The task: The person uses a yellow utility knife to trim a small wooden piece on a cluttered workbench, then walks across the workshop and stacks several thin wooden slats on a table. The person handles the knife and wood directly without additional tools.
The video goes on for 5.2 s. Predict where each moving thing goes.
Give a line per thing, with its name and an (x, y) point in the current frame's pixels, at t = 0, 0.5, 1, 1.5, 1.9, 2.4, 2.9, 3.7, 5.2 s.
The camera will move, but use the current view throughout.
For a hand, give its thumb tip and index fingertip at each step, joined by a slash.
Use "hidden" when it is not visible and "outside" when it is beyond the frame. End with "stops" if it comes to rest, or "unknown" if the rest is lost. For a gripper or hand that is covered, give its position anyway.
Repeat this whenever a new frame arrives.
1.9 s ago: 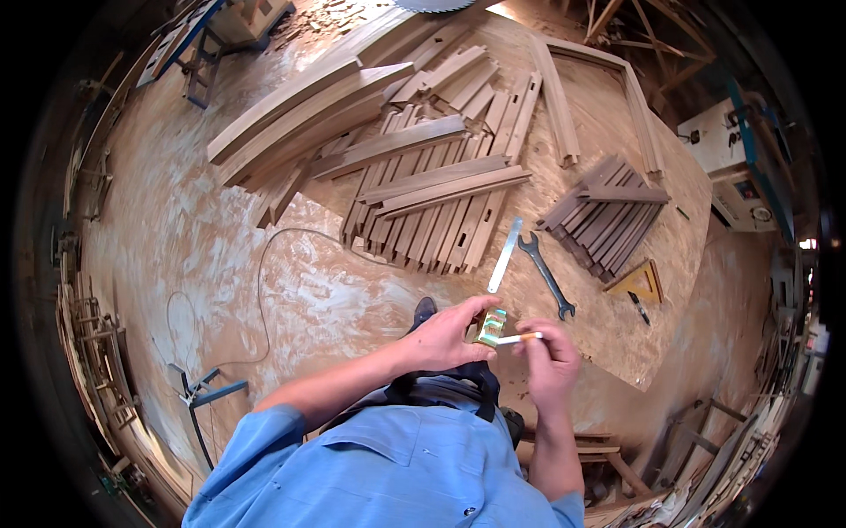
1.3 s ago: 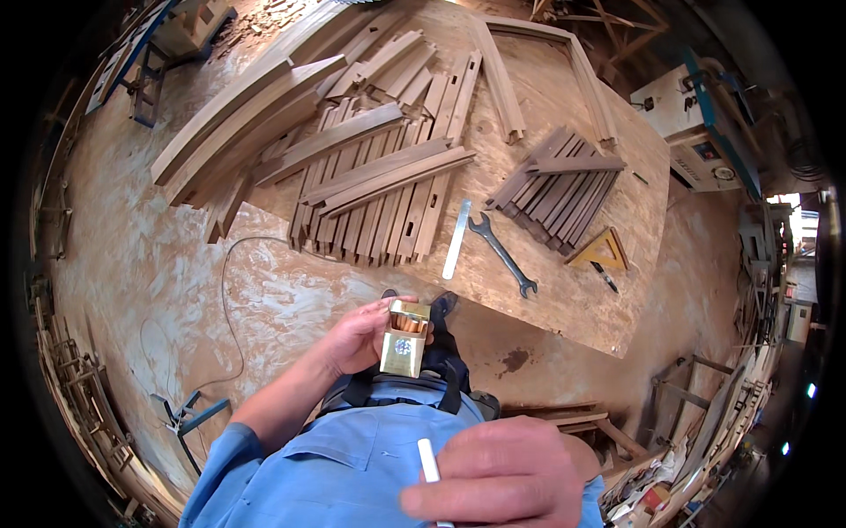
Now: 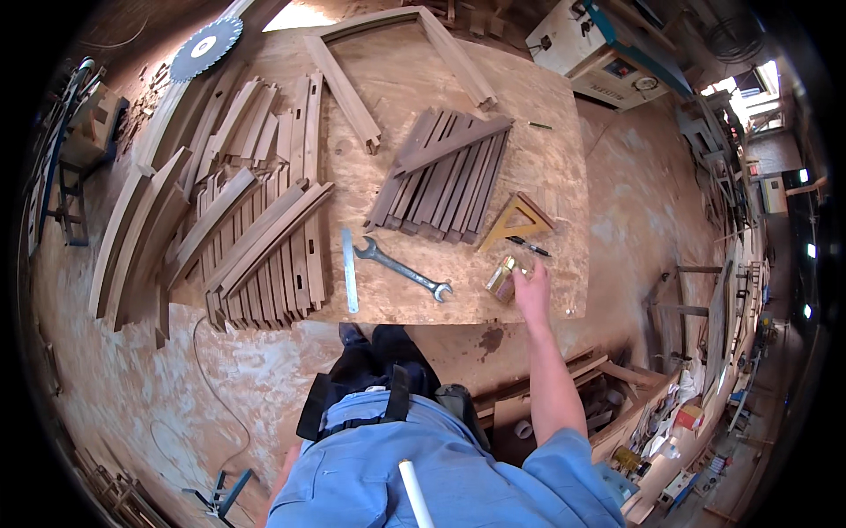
red lighter: hidden hidden hidden hidden (269, 401) (322, 415) (327, 487) (296, 369) hidden
dark wooden slat: (452, 144) (452, 144) (465, 161) (487, 192) (500, 224) (497, 286) (487, 302) (485, 283) (478, 175)
left hand: (314, 447)/(312, 445) (334, 434)/(334, 427) (366, 405)/(364, 392) (338, 454)/(338, 440) (274, 402)/(277, 395) (352, 427)/(343, 400) (368, 496)/(351, 476) (317, 370)/(307, 357) (377, 237)/(360, 210)
right hand: (519, 268)/(534, 255) (426, 160)/(445, 144) (450, 167)/(456, 162) (485, 220)/(489, 201) (497, 254)/(493, 258) (490, 316)/(483, 317) (481, 329)/(473, 332) (478, 308)/(471, 309) (449, 188)/(489, 187)

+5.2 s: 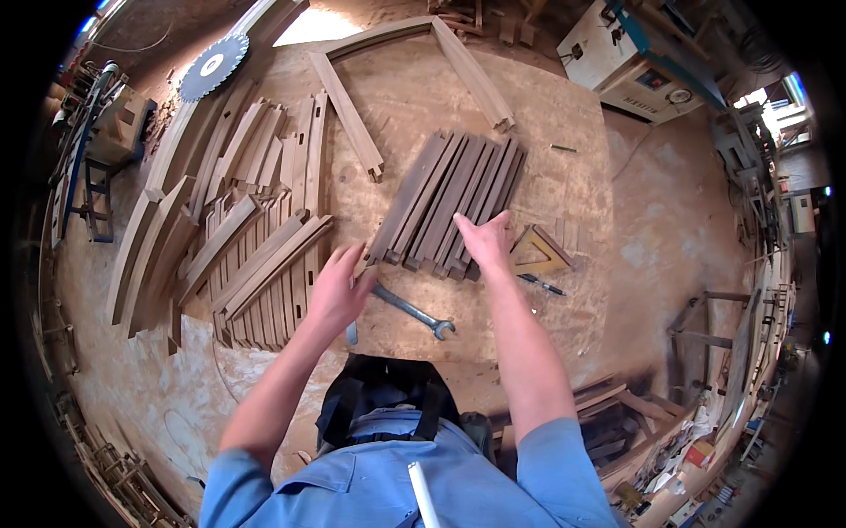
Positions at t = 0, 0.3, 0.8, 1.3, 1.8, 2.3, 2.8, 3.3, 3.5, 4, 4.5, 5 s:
dark wooden slat: (493, 207) (498, 204) (502, 207) (498, 214) (503, 221) (504, 251) (506, 255) (495, 247) (492, 246) (494, 238) (443, 282) (367, 335)
bundle of dark wooden slats: (444, 203) (451, 202) (455, 201) (468, 204) (473, 208) (462, 237) (455, 239) (454, 236) (454, 236) (453, 234) (393, 279) (320, 317)
left hand: (376, 275)/(362, 245) (418, 240)/(386, 213) (411, 230)/(400, 220) (444, 236)/(422, 218) (441, 236)/(421, 206) (400, 262)/(414, 253) (392, 270)/(411, 257) (398, 263)/(412, 247) (402, 258)/(415, 243) (442, 262)/(424, 224) (370, 338)/(356, 276) (287, 351)/(299, 299)
right hand: (462, 220)/(507, 219) (472, 221)/(492, 224) (483, 219)/(486, 236) (487, 222)/(478, 228) (497, 226)/(479, 225) (502, 267)/(485, 267) (507, 271)/(486, 270) (488, 266)/(473, 263) (485, 263)/(469, 260) (505, 253)/(474, 250) (462, 275)/(425, 265) (371, 330)/(358, 309)

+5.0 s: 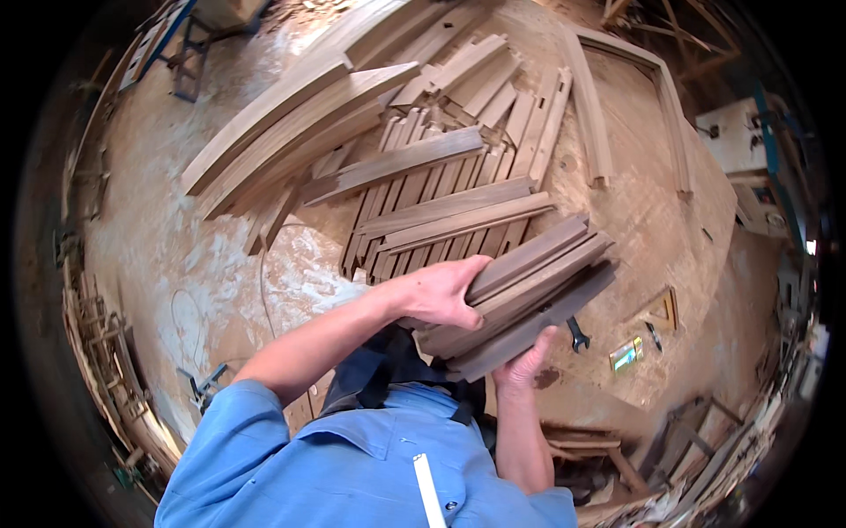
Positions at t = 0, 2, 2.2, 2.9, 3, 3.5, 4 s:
bundle of dark wooden slats: (521, 298) (293, 271) (200, 320) (120, 335) (117, 342) (99, 351) (102, 370)
left hand: (478, 324)/(494, 268) (244, 339)/(267, 281) (170, 368)/(188, 325) (116, 352)/(122, 345) (112, 357)/(118, 351) (96, 360)/(101, 357) (100, 374)/(105, 375)
right hand: (554, 327)/(528, 296) (360, 251)/(346, 247) (215, 282)/(232, 284) (113, 311)/(128, 322) (110, 318)/(123, 329) (88, 333)/(101, 340) (95, 358)/(105, 364)

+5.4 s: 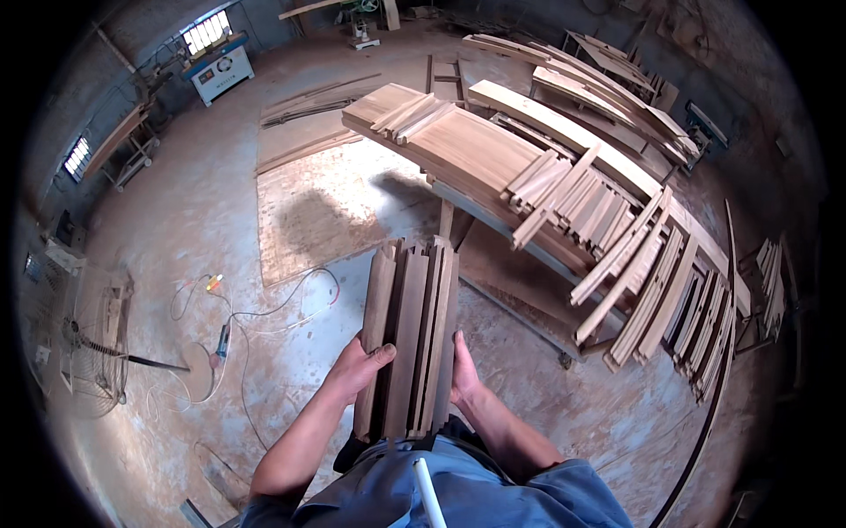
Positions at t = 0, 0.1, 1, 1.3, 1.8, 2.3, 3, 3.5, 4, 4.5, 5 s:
bundle of dark wooden slats: (410, 338) (409, 296) (475, 168) (484, 179) (494, 181) (484, 182) (478, 173) (478, 143) (478, 147) stops
pair of brown wooden slats: hidden hidden (437, 148) (461, 138) (455, 140) (455, 140) (438, 117) (433, 106) stops
bunch of light wooden slats: (411, 116) (411, 116) (411, 116) (411, 116) (416, 112) (398, 106) (403, 98) stops
left hand: (396, 346)/(392, 328) (398, 302)/(395, 288) (449, 143)/(440, 152) (463, 145)/(455, 131) (428, 138)/(419, 117) (396, 126)/(392, 108) (429, 138)/(437, 123) (470, 152)/(467, 151) (464, 153)/(460, 144) (471, 149)/(471, 146) (463, 135)/(465, 131)
right hand: (459, 329)/(420, 332) (461, 295)/(421, 299) (504, 180)/(468, 175) (508, 186)/(480, 174) (506, 181)/(480, 172) (505, 185)/(478, 179) (501, 183)/(481, 180) (480, 154)/(490, 164) (487, 165)/(497, 180) (461, 178)/(473, 196) (371, 310)/(367, 315)

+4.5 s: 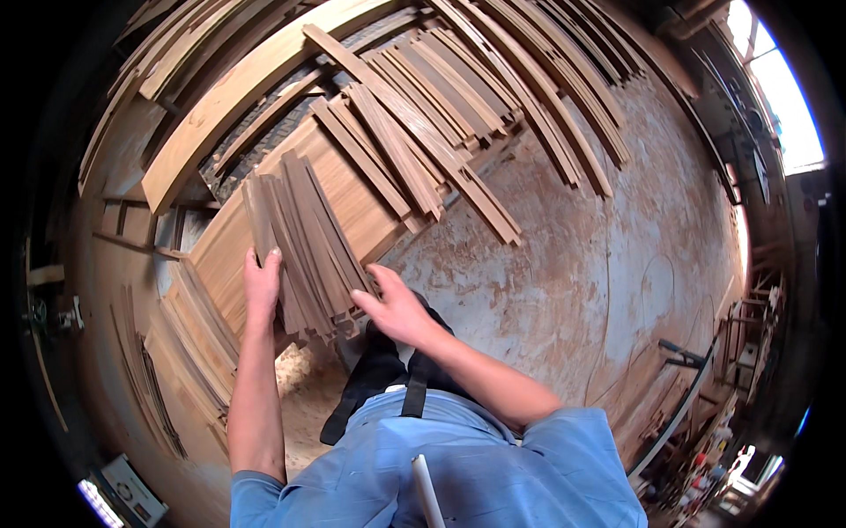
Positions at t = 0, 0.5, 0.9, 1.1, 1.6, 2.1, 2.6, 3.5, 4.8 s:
blue angle grinder with sanding disc: hidden hidden (452, 492) (452, 492) (452, 492) (452, 492) (452, 492) (452, 488) (572, 502)
left hand: (276, 248)/(263, 241) (253, 260)/(236, 246) (266, 278)/(251, 246) (410, 332)/(411, 299) (474, 401)/(495, 391) (502, 429)/(520, 421) (394, 470)/(399, 458) (377, 441)/(371, 432) (578, 512)/(563, 503)
right hand: (360, 294)/(375, 269) (485, 393)/(481, 394) (472, 434)/(464, 435) (470, 449)/(461, 450) (420, 486)/(412, 481) (389, 503)/(384, 500) (428, 505)/(423, 503) (446, 480)/(439, 481) (594, 509)/(583, 483)

